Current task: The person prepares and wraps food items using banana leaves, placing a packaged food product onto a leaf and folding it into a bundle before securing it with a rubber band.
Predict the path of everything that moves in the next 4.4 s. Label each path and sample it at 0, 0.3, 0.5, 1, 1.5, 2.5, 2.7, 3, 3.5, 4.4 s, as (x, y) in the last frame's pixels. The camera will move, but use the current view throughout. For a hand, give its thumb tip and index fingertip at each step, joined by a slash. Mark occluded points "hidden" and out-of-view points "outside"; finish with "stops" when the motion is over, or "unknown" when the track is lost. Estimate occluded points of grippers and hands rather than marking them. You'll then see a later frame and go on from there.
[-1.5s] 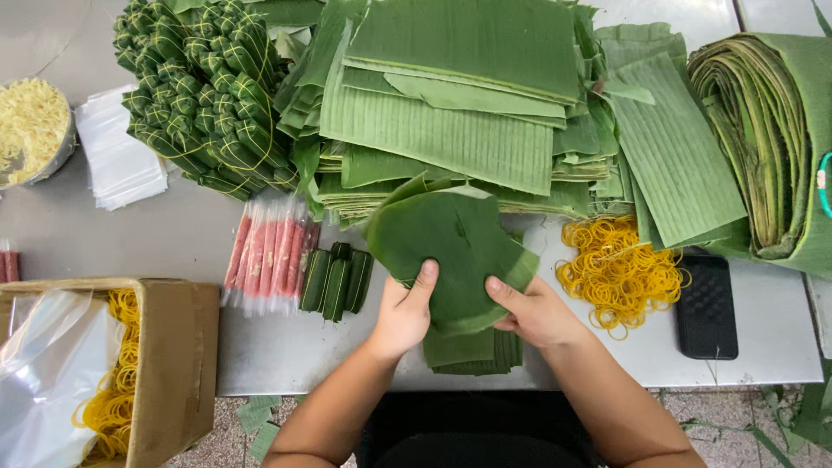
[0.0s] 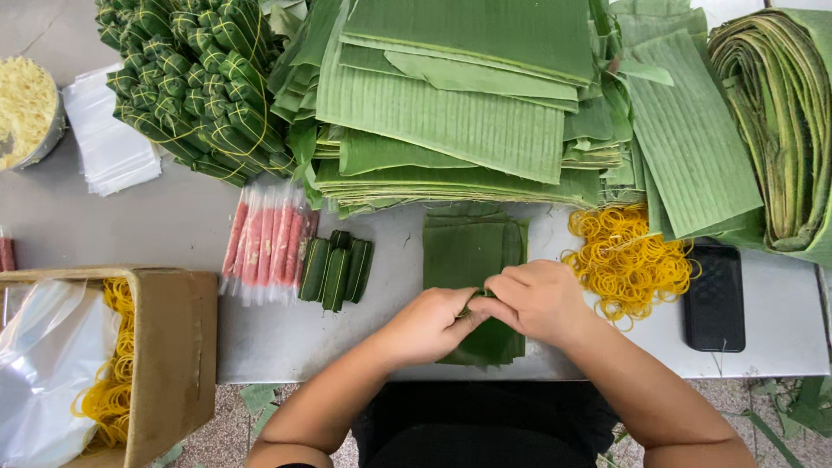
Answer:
dark green banana leaf pieces: (484, 319) (473, 299) (496, 273) (466, 272) (470, 275) (473, 293) (474, 289) (480, 274) (474, 258) (475, 283)
pink meat stick in clear plastic: hidden hidden hidden hidden (260, 214) (472, 299) hidden hidden hidden hidden
left hand: (489, 315)/(477, 309) (463, 310)/(440, 316) (400, 320)/(375, 341) (301, 328)/(287, 326) (294, 213)/(277, 209) (462, 313)/(461, 296) (467, 307)/(467, 288) (467, 296)/(466, 276) (469, 316)/(462, 304) (467, 290)/(466, 279)
right hand: (478, 302)/(499, 289) (482, 300)/(476, 288) (512, 255)/(502, 249) (453, 316)/(426, 294) (457, 321)/(446, 292) (485, 319)/(483, 298) (489, 308)/(483, 292) (486, 298)/(486, 272) (488, 273)/(479, 246) (480, 315)/(480, 291)

